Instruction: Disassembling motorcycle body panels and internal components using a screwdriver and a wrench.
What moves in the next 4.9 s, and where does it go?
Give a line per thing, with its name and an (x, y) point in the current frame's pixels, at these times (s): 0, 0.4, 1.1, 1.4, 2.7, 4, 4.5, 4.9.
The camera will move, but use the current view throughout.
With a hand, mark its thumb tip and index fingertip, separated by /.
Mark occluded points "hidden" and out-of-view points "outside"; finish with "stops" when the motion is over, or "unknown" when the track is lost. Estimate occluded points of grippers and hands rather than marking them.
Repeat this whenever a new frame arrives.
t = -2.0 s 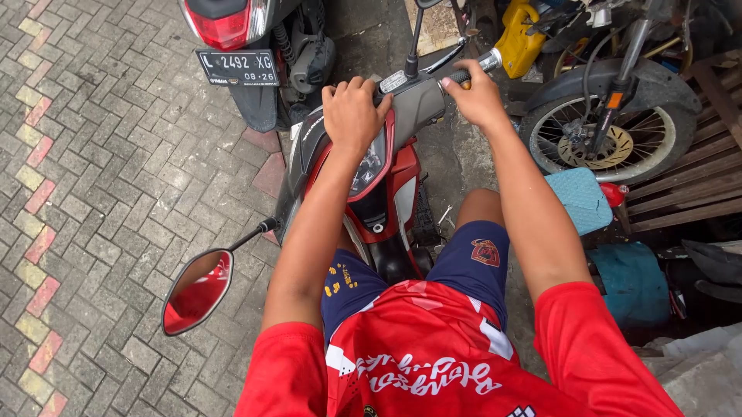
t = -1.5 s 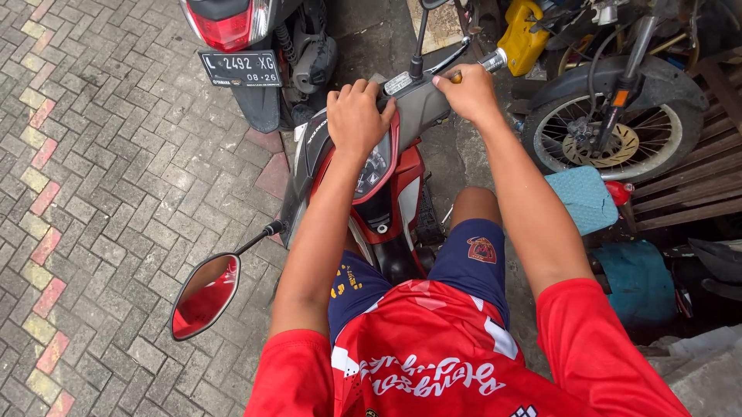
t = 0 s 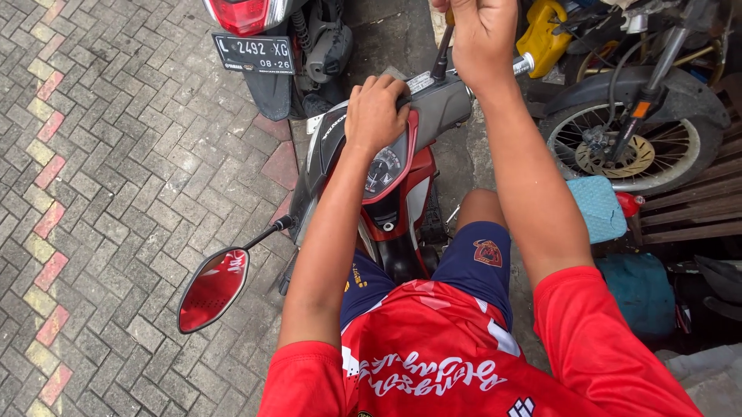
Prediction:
yellow-handled screwdriver: (450, 16) (523, 112) (579, 229) (587, 215) (530, 168) (576, 184) (647, 194) (651, 127)
left hand: (406, 104)/(406, 97) (404, 104)/(401, 91) (420, 163)/(433, 143) (413, 162)/(430, 139) (420, 171)/(416, 146) (514, 122)/(520, 90) (506, 64)/(497, 65) (535, 58)/(512, 58)
right hand: outside/(444, 6) (521, 71)/(532, 57) (581, 203)/(581, 197) (613, 186)/(599, 190) (536, 144)/(526, 149) (614, 161)/(593, 161) (688, 172)/(671, 174) (645, 93)/(623, 96)

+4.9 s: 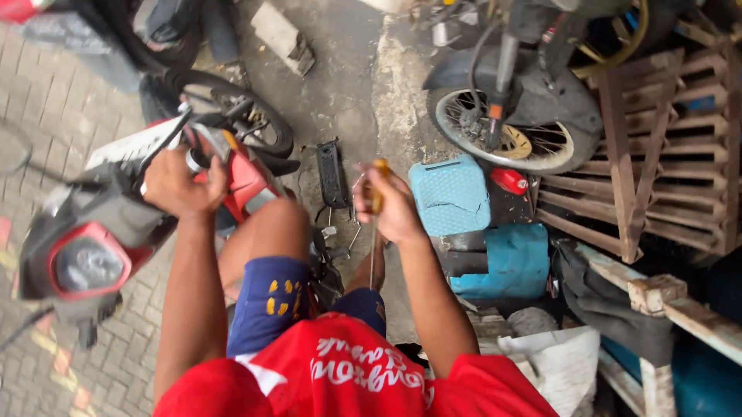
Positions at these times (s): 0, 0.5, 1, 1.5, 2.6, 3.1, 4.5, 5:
yellow-handled screwdriver: (376, 214) (267, 190) (246, 125) (201, 124) (193, 175) (237, 267) (359, 184) (372, 183)
motorcycle handlebar with speedometer: (88, 255) (87, 259) (76, 252) (67, 260) hidden hidden hidden hidden
left hand: (213, 154)/(190, 151) (209, 156)/(200, 160) (204, 151)/(196, 157) (182, 144)/(183, 157) unknown
right hand: (375, 173)/(359, 170) (245, 191)/(239, 169) (230, 134)/(234, 125) (188, 135)/(185, 128) (183, 172)/(158, 161) (229, 271)/(223, 260) (350, 185)/(348, 184) (363, 174)/(362, 169)

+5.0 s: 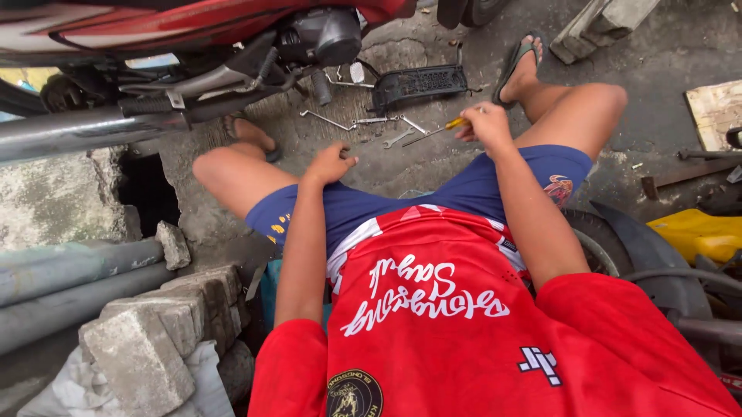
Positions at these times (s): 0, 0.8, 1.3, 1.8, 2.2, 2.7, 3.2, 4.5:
yellow-handled screwdriver: (442, 129) (413, 115) (419, 95) (425, 98) (433, 88) (430, 89) (450, 72) (412, 46)
black perforated luggage rack: (420, 87) (420, 87) (420, 87) (420, 87) (424, 94) (411, 117) (404, 119) outside
left hand: (357, 157)/(348, 148) (365, 132)/(365, 129) (386, 122)/(386, 116) (384, 135)/(383, 136) (403, 118)/(398, 118) (385, 105)/(376, 119) (369, 115)/(357, 130) (305, 102)/(322, 105)
right hand: (461, 111)/(464, 111) (422, 117)/(422, 122) (431, 104)/(431, 112) (439, 106)/(438, 113) (446, 99)/(445, 102) (446, 103)/(446, 99) (449, 102)/(455, 91) (399, 71)/(396, 62)

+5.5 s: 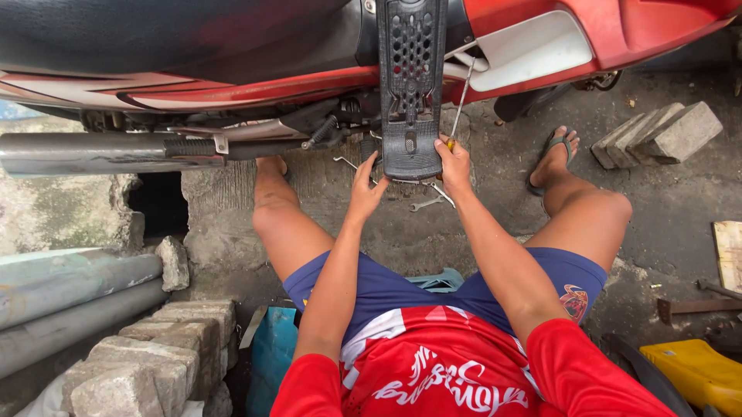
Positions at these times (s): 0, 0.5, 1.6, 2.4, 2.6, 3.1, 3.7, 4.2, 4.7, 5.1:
yellow-handled screwdriver: (458, 116) (485, 174) (483, 221) (504, 187) (507, 186) (500, 185) (490, 183) (417, 202) (423, 220) (429, 221)
black perforated luggage rack: (412, 81) (431, 126) (415, 109) (399, 99) (408, 91) (410, 79) (403, 80) (402, 102) stops
left hand: (391, 177)/(377, 152) (419, 216)/(434, 204) (427, 136)/(415, 127) (381, 93)/(389, 101) (385, 78)/(389, 88) (390, 65)/(377, 94) (390, 113)/(378, 111) (423, 198)/(434, 203) (419, 216)/(428, 212) (399, 222)/(404, 220)
right hand: (433, 141)/(433, 134) (456, 201)/(454, 192) (467, 235)/(470, 221) (481, 207)/(477, 203) (483, 206)/(480, 202) (477, 205)/(474, 202) (470, 206)/(468, 202) (417, 233)/(418, 228) (423, 232)/(426, 230) (436, 230)/(436, 233)

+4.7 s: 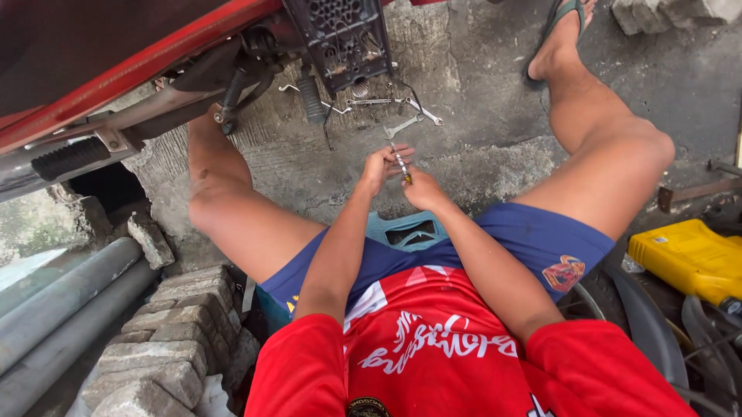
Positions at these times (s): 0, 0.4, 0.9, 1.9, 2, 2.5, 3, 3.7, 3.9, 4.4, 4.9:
left hand: (395, 156)/(406, 145) (376, 153)/(382, 149) (366, 149)/(365, 147) (380, 141)/(382, 138) (382, 138)/(385, 134) (365, 150)/(365, 140) (378, 133)/(372, 121) (374, 136)/(364, 127) (369, 132)/(365, 127) (367, 128)/(363, 125) (378, 132)/(374, 127)
right hand: (400, 183)/(404, 174) (415, 177)/(417, 175) (410, 176)/(413, 172) (415, 181)/(418, 177) (415, 182)/(418, 178) (412, 184)/(415, 179) (411, 184)/(413, 179) (416, 174)/(418, 170) (416, 174)/(419, 170) (414, 180)/(416, 176) (412, 185)/(414, 181)

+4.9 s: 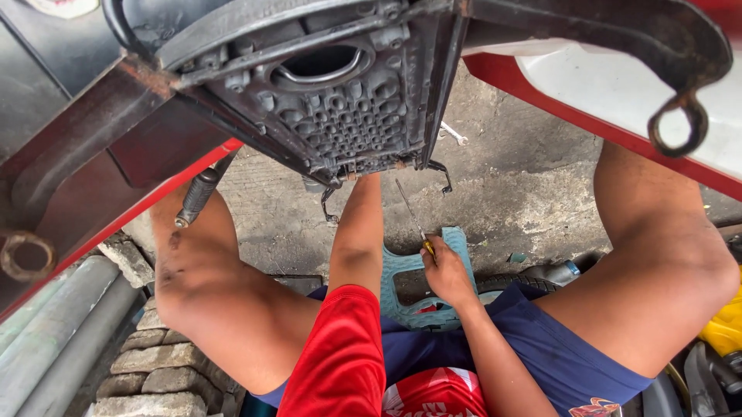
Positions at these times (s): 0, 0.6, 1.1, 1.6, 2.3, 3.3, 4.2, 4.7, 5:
yellow-handled screwdriver: (417, 226) (420, 222) (419, 224) (426, 225) (429, 226) (438, 226) (447, 248) (459, 245) (467, 250)
small metal bolt: hidden hidden hidden (383, 150) (394, 168) (414, 232) (425, 266) (438, 275) (440, 276)
left hand: (383, 145)/(378, 136) (366, 148)/(366, 145) (385, 139)/(383, 143) (386, 148)/(384, 152) (395, 167)/(391, 171) (412, 226)/(407, 229) (425, 261)/(424, 267) (434, 280)/(432, 290) (433, 278)/(434, 286)
right hand: (424, 249)/(426, 236) (426, 246)/(427, 233) (424, 247)/(426, 234) (431, 246)/(435, 233) (432, 247)/(439, 235) (420, 242)/(422, 237) (430, 273)/(432, 267) (436, 273)/(442, 266) (438, 277)/(442, 270)

